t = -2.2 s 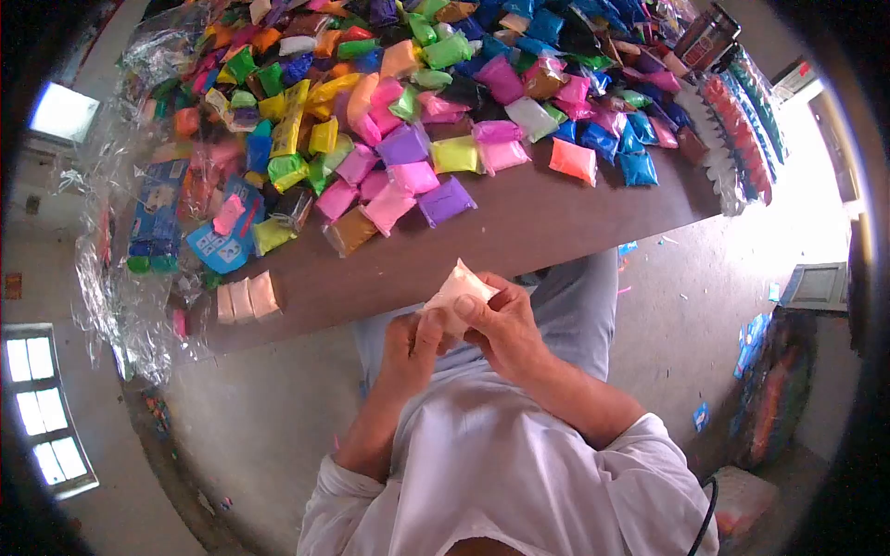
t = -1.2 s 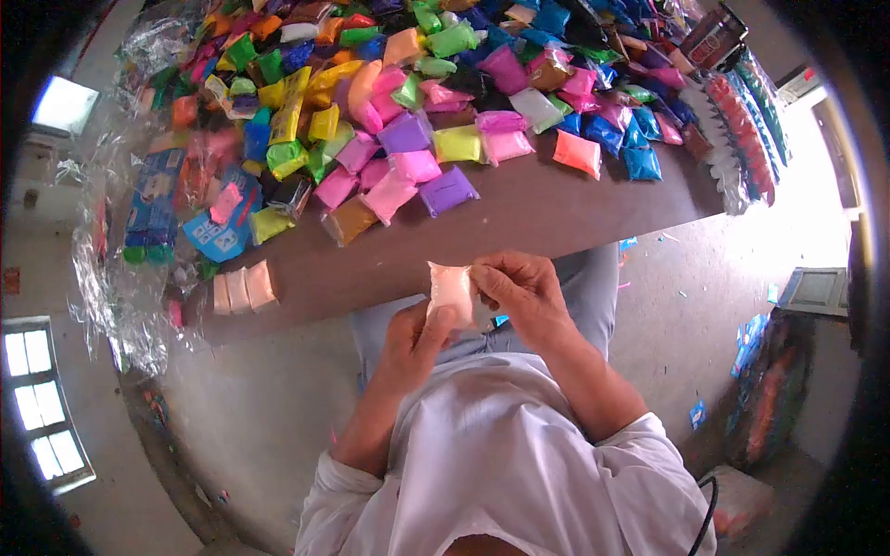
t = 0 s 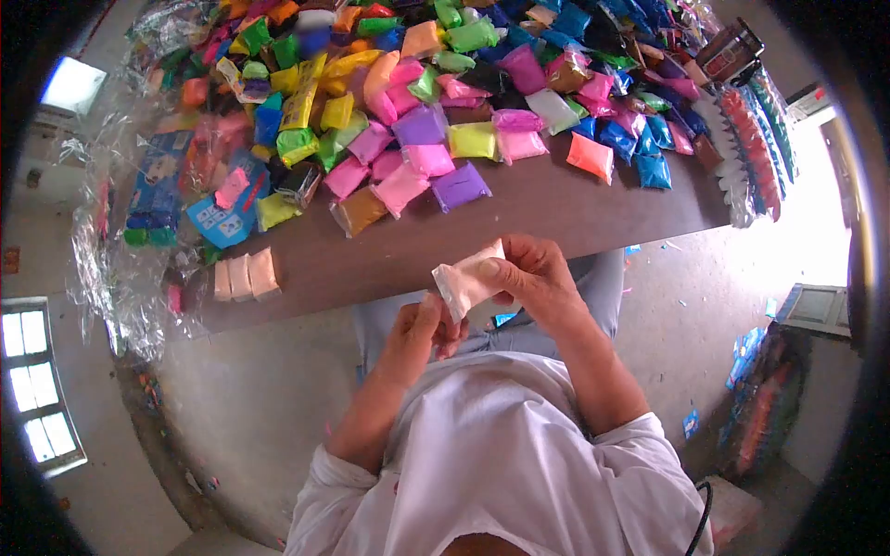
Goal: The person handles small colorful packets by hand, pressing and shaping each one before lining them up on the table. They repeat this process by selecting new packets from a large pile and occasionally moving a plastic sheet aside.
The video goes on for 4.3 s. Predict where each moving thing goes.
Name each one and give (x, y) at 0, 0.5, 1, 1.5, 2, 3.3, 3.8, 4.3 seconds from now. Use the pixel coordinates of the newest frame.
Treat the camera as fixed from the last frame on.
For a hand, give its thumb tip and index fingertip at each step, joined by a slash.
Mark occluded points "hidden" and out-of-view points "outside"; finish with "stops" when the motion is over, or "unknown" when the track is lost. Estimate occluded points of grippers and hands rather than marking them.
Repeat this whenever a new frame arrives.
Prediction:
pale peach clay packet: (470, 279) (464, 290) (452, 273) (442, 271) (445, 270) (451, 270) stops
left hand: (428, 298)/(453, 329) (452, 300)/(454, 334) (436, 278)/(454, 308) (417, 273)/(443, 304) (427, 278)/(449, 299) (431, 272)/(452, 304) (430, 271)/(448, 309) (434, 277)/(456, 296)
right hand: (489, 265)/(476, 268) (477, 263)/(464, 283) (463, 287)/(454, 274) (465, 285)/(461, 299) (471, 284)/(464, 294) (475, 280)/(470, 292) (473, 282)/(470, 290) (470, 291)/(469, 305)

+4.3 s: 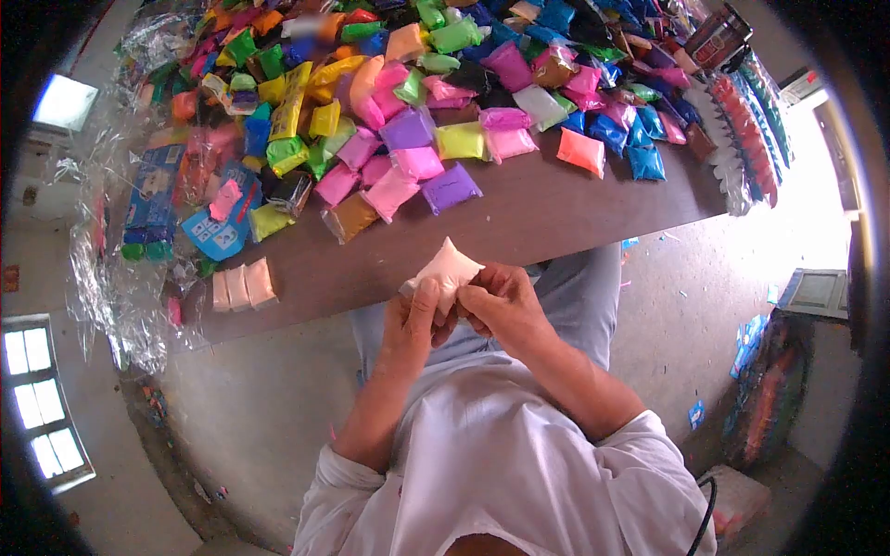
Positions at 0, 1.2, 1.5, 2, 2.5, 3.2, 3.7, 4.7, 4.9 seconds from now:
pale peach clay packet: (445, 272) (445, 274) (445, 277) (451, 286) (459, 288) (461, 286) (453, 293) (442, 290) (450, 298)
left hand: (426, 281)/(450, 299) (429, 281)/(446, 301) (432, 286)/(447, 318) (443, 302)/(446, 329) (451, 304)/(451, 330) (459, 310)/(458, 329) (462, 314)/(463, 305) (454, 302)/(446, 293) (460, 307)/(443, 307)
right hand: (464, 293)/(462, 307) (463, 299)/(454, 302) (476, 289)/(458, 278) (481, 274)/(464, 269) (490, 253)/(471, 262) (461, 294)/(455, 283) (474, 270)/(465, 275) (457, 291)/(451, 277) (464, 290)/(460, 270)

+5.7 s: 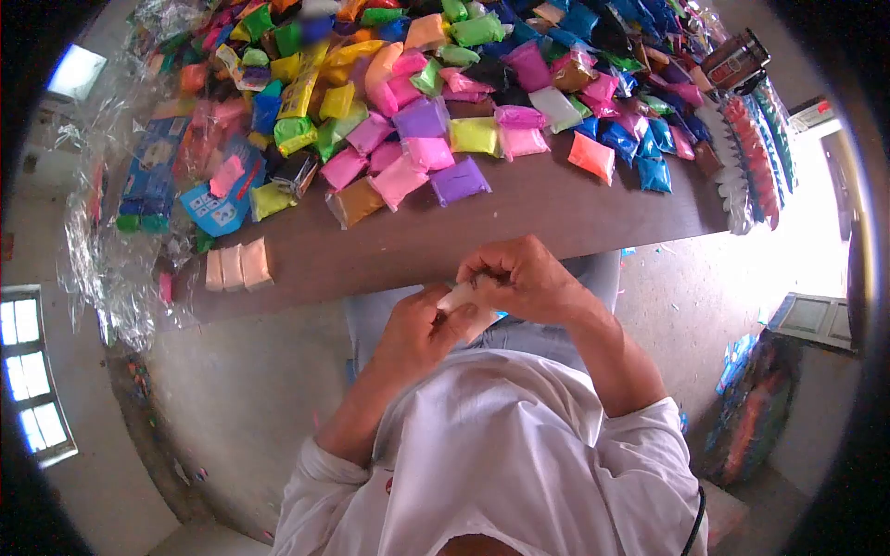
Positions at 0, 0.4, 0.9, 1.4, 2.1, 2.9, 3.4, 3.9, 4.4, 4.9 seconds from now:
pale peach clay packet: (466, 304) (467, 308) (459, 303) (457, 298) (462, 299) (436, 284) (437, 283) (444, 276) (436, 269) (423, 284)
left hand: (472, 310)/(454, 310) (472, 312)/(458, 309) (459, 311)/(448, 310) (466, 307)/(448, 309) (469, 313)/(453, 306) (426, 278)/(426, 290) (430, 277)/(421, 292) (418, 274)/(421, 275) (434, 280)/(439, 282) (412, 288)/(419, 293)
right hand: (482, 285)/(469, 281) (483, 286)/(471, 282) (486, 280)/(469, 269) (471, 290)/(464, 293) (471, 290)/(464, 289) (461, 290)/(453, 285) (458, 298)/(450, 299) (458, 295)/(448, 282) (457, 275)/(452, 261) (479, 238)/(462, 270)

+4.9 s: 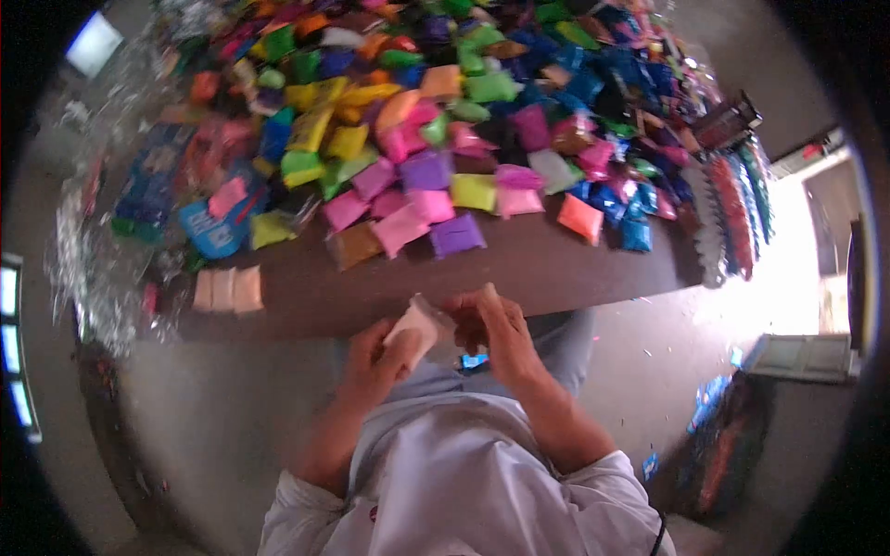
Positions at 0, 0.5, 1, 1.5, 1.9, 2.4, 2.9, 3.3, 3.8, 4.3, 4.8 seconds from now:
pale peach clay packet: (416, 331) (395, 335) (270, 296) (260, 286) (261, 291) (263, 288) (265, 286) stops
light orange clay packet: (441, 82) (441, 82) (441, 82) (441, 82) (441, 82) (441, 82) (441, 82) (441, 82) (441, 82) (435, 81) (425, 290)
left hand: (405, 334)/(410, 338) (393, 344)/(406, 340) (425, 354)/(426, 338) (419, 356)/(421, 335) (415, 358)/(421, 339) (416, 352)/(420, 357) (427, 341)/(429, 352) unknown
right hand: (473, 293)/(453, 321) (411, 314)/(411, 323) (282, 325)/(265, 311) (280, 310)/(265, 297) (322, 324)/(318, 315) (271, 295)/(261, 266) (282, 299)/(272, 276) (280, 306)/(271, 282) (311, 265)/(307, 255) (429, 87)/(452, 93) (434, 303)/(432, 300)

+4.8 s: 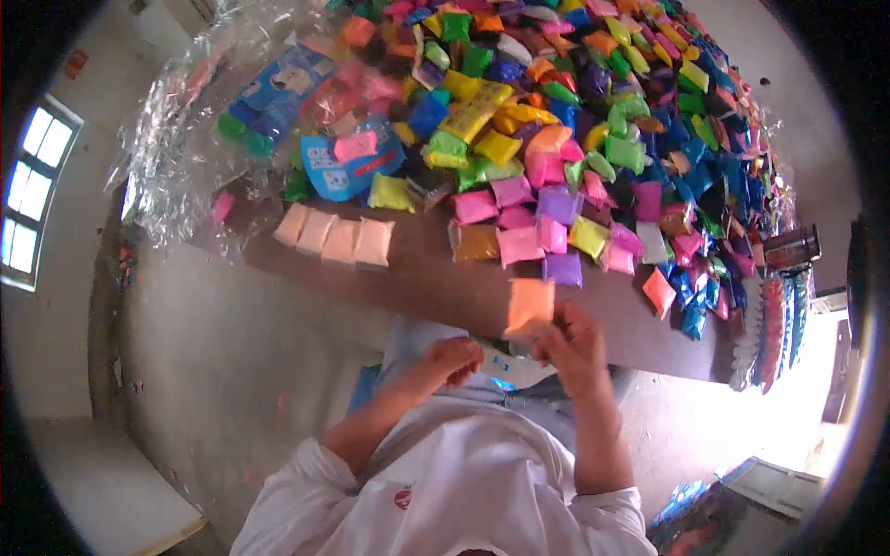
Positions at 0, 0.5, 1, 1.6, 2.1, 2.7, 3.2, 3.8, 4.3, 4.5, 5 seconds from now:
light orange clay packet: (530, 307) (497, 344) (507, 343) (438, 277) (423, 272) (412, 247) (437, 317) (684, 183) stops
light orange clay packet: (548, 140) (548, 140) (548, 140) (548, 140) (548, 140) (548, 140) (548, 140) (545, 141) (559, 150) (516, 198) (434, 337)
left hand: (473, 347)/(474, 366) (495, 338)/(492, 359) (502, 338)/(499, 350) (468, 373)/(469, 375) (470, 378)/(481, 364) (469, 360)/(478, 353) (477, 366)/(476, 370) stops
right hand: (540, 322)/(537, 318) (513, 360)/(509, 351) (515, 359)/(508, 345) (432, 305)/(437, 282) (432, 311)/(431, 284) (420, 275)/(423, 258) (466, 329)/(468, 310) (570, 159)/(566, 131) (584, 153)/(577, 163) (541, 193)/(538, 206) (450, 324)/(452, 321)

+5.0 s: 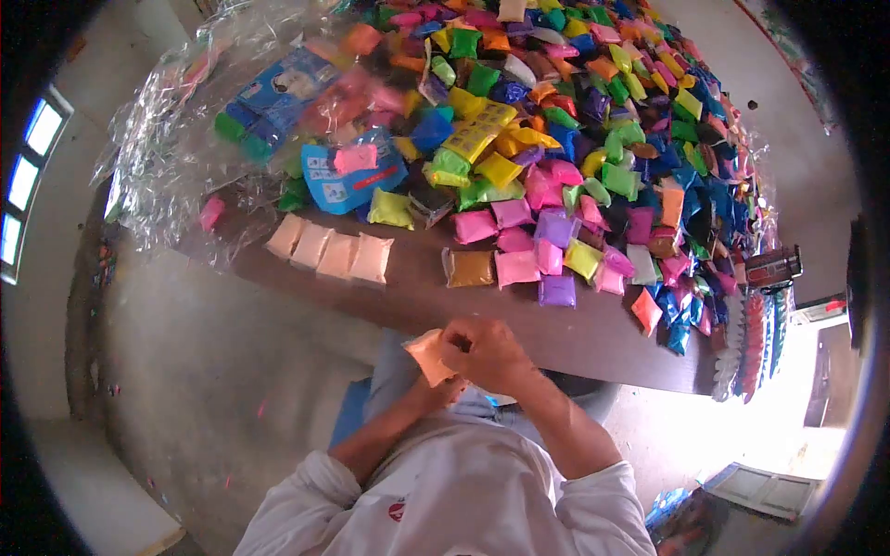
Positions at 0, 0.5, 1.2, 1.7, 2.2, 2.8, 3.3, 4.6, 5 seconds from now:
light orange clay packet: (432, 356) (680, 182) stops
left hand: (470, 379)/(466, 387) (471, 372)/(465, 387) (481, 364)/(472, 367) (476, 289)/(461, 305) (489, 309)/(472, 321) (488, 304)/(476, 318) (488, 307)/(476, 318) (484, 311)/(475, 319) (487, 310)/(482, 316)
right hand: (452, 344)/(452, 341) (658, 231)/(649, 225) (583, 278)/(587, 271) (584, 235)/(586, 229) (621, 224)/(625, 219) (722, 153)/(734, 150) (656, 108)/(672, 102) (748, 164)/(739, 172) (716, 153)/(721, 143)

